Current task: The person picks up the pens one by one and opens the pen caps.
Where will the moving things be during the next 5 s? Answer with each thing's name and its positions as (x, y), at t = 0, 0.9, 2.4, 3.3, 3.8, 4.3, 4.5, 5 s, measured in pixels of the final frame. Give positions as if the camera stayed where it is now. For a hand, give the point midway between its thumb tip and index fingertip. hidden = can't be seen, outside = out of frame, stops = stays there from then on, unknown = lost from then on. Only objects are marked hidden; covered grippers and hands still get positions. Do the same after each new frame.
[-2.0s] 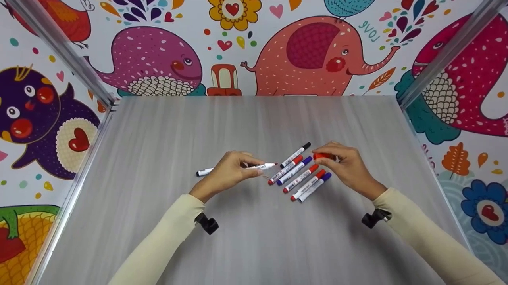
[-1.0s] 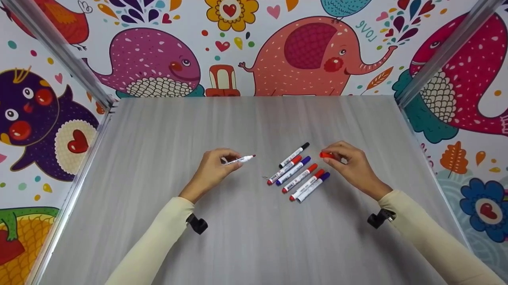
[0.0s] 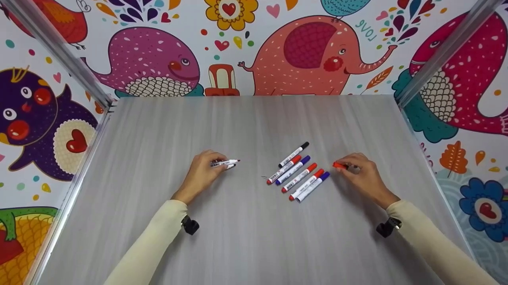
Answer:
white marker with red tip: (222, 163) (216, 164) (220, 166) (221, 164) (222, 163) (213, 158) stops
left hand: (228, 168) (219, 169) (225, 174) (225, 173) (229, 171) (234, 168) (237, 167) (251, 165)
right hand: (336, 171) (340, 175) (340, 173) (340, 171) (338, 169) (335, 166) (333, 165) (325, 162)

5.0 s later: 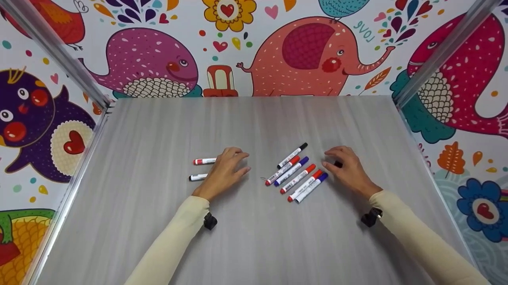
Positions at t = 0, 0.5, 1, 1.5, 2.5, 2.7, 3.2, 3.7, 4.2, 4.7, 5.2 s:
white marker with black tip: (291, 157) (291, 157) (291, 157) (291, 157) (291, 157) (290, 157) (290, 156) (290, 164) (288, 170) (286, 168) (278, 173)
black marker cap: (304, 146) (304, 146) (304, 146) (304, 146) (304, 146) (304, 146) (303, 144) (299, 145) (296, 148) (299, 149) (297, 161)
left hand: (249, 166) (264, 169) (271, 168) (275, 167) (279, 167) (279, 167) (279, 168) (283, 177) (288, 179) (286, 178) (281, 180)
right hand: (323, 163) (316, 161) (310, 158) (308, 155) (304, 152) (303, 152) (303, 149) (298, 150) (295, 153) (294, 154) (288, 165)

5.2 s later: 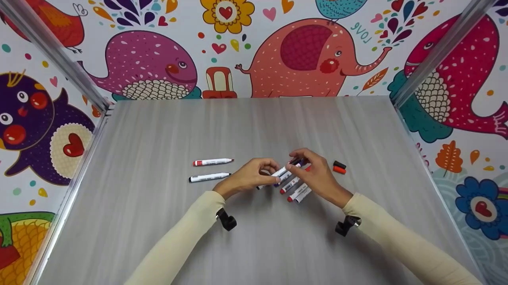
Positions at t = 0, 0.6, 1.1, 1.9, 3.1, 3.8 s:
black marker cap: (296, 162) (291, 172) (291, 174) hidden hidden hidden
right hand: (287, 165) (281, 180) (280, 183) stops

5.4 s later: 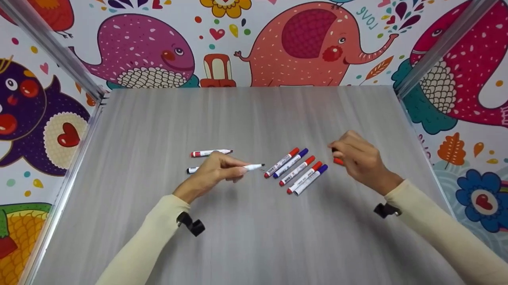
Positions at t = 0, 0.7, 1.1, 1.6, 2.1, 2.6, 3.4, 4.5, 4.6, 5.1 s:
white marker with black tip: (248, 168) (236, 161) (227, 159) (217, 162) (209, 162) stops
left hand: (249, 175) (239, 165) (231, 163) (221, 165) (213, 166) (210, 166) (211, 166) (209, 163) (208, 163) (212, 161)
right hand: (327, 158) (328, 156) (328, 157) (328, 158) (332, 159) (339, 158) (340, 154) (340, 154) (340, 154) (342, 151)

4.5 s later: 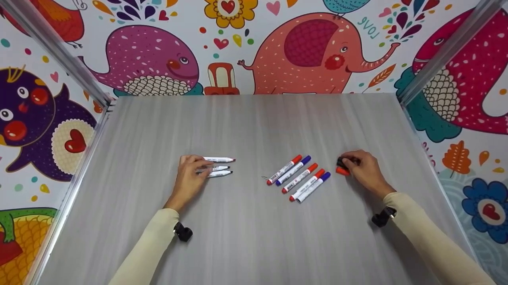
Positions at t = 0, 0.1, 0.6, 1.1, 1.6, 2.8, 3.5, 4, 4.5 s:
left hand: (211, 170) (211, 170) (214, 168) (223, 167) (232, 170) (252, 177) (261, 179) (268, 182) (272, 184)
right hand: (343, 162) (343, 161) (345, 158) (341, 159) (334, 159) (313, 161) (306, 161) (301, 163) (300, 163)

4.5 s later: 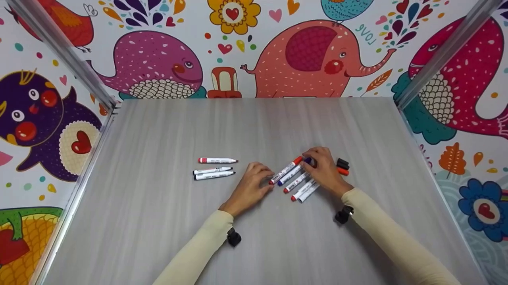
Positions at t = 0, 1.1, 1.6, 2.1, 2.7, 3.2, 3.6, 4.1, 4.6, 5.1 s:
white marker with red cap: (286, 170) (286, 171) (286, 172) (287, 180) (287, 184) (281, 184) (281, 180) (280, 183) stops
left hand: (273, 184) (275, 184) (275, 185) (281, 192) (285, 196) (283, 189) (280, 188) (283, 190) (286, 194) (290, 193)
right hand: (301, 164) (300, 163) (300, 162) (297, 165) (294, 168) (291, 171) (289, 179) (288, 189) (286, 197) (287, 193)

